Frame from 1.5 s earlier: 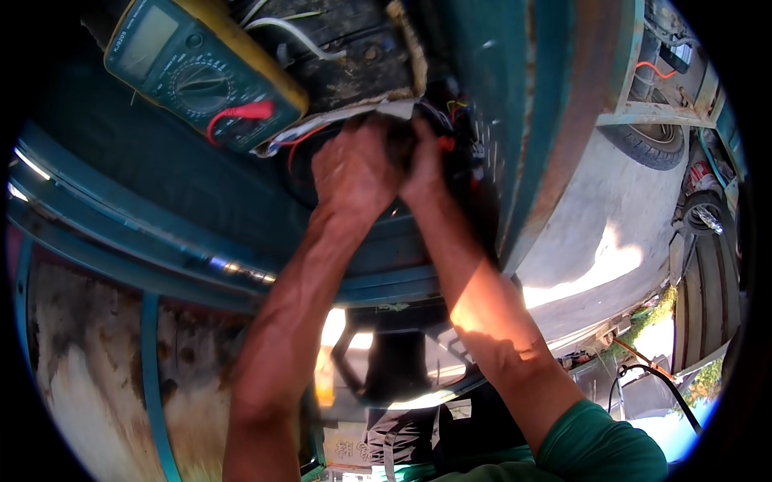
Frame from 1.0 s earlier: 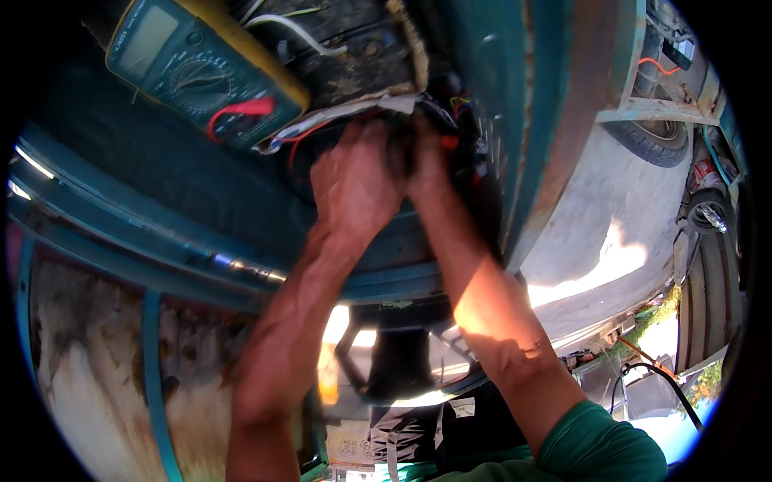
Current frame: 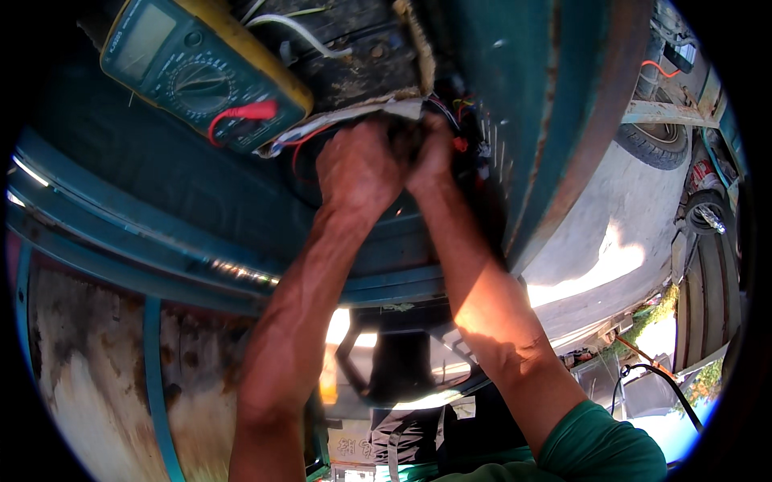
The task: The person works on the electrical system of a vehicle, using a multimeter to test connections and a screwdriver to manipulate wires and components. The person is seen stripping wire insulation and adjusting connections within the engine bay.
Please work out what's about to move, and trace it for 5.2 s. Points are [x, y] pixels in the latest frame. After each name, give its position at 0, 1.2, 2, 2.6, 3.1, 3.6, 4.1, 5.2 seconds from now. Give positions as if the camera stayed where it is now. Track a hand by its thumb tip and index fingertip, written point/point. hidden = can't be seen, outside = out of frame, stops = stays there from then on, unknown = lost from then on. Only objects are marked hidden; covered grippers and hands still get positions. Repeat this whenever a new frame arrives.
left hand: [406, 139]/[390, 137] [402, 136]/[391, 134] [410, 139]/[402, 130] [403, 144]/[389, 134] [396, 144]/[387, 132] [402, 138]/[383, 136] [389, 135]/[382, 135] [398, 131]/[384, 136]

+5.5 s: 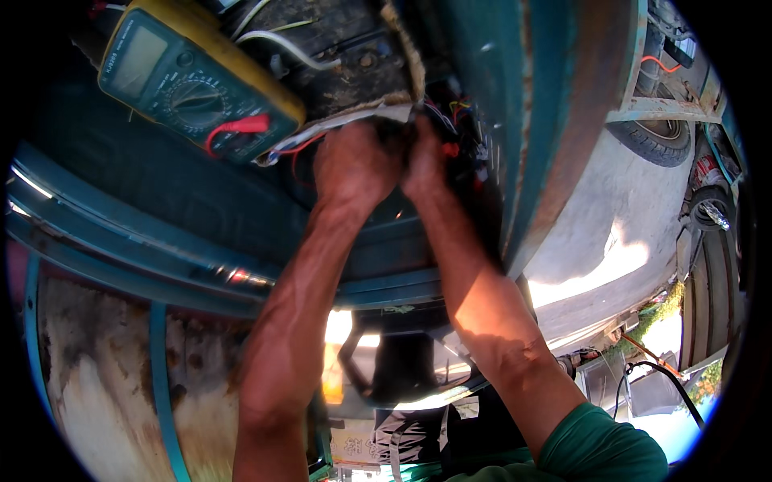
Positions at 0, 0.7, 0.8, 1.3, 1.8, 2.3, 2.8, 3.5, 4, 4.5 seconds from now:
right hand: [418, 116]/[399, 112] [412, 118]/[399, 126] [414, 120]/[396, 122] [415, 114]/[405, 113] [396, 132]/[405, 121] [399, 133]/[407, 110] [403, 129]/[410, 114] [393, 133]/[405, 108] stops

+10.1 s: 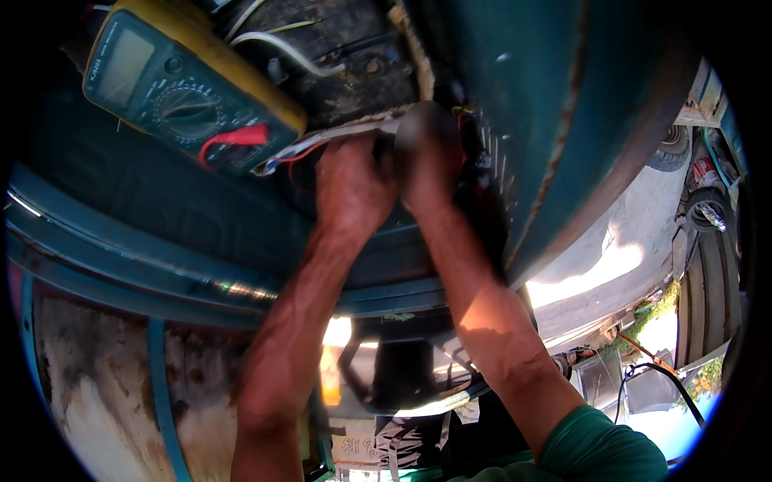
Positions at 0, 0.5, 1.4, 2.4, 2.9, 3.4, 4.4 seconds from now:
left hand: [384, 151]/[378, 146] [384, 153]/[381, 143] [374, 147]/[370, 137] [359, 213]/[362, 201] [385, 184]/[389, 181] [367, 197]/[362, 181] [368, 171]/[363, 151]
right hand: [395, 140]/[406, 131] [403, 134]/[402, 137] [421, 125]/[409, 127] [414, 125]/[401, 123] [407, 136]/[394, 141] [401, 144]/[402, 131] [415, 134]/[409, 130]

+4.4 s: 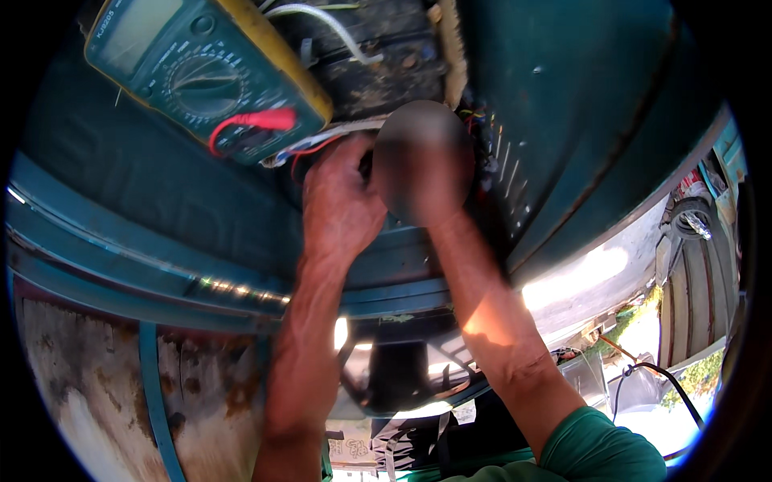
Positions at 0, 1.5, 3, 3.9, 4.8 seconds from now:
left hand: [384, 160]/[379, 140] [392, 157]/[392, 148] [399, 150]/[396, 142] [405, 150]/[408, 143] [396, 151]/[395, 143]

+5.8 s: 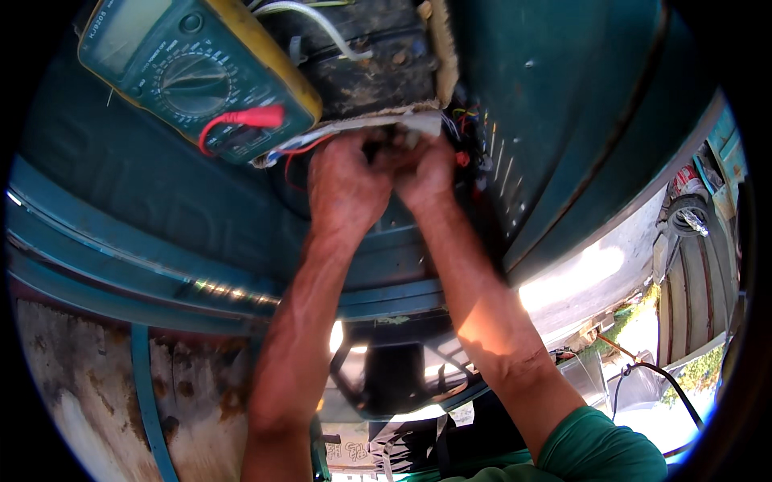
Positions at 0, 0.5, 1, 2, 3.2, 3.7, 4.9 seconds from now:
right hand: [419, 122]/[407, 116] [422, 120]/[406, 111] [419, 120]/[404, 112] [388, 138]/[399, 120] [423, 119]/[409, 110] [418, 120]/[405, 109] [416, 121]/[406, 114]

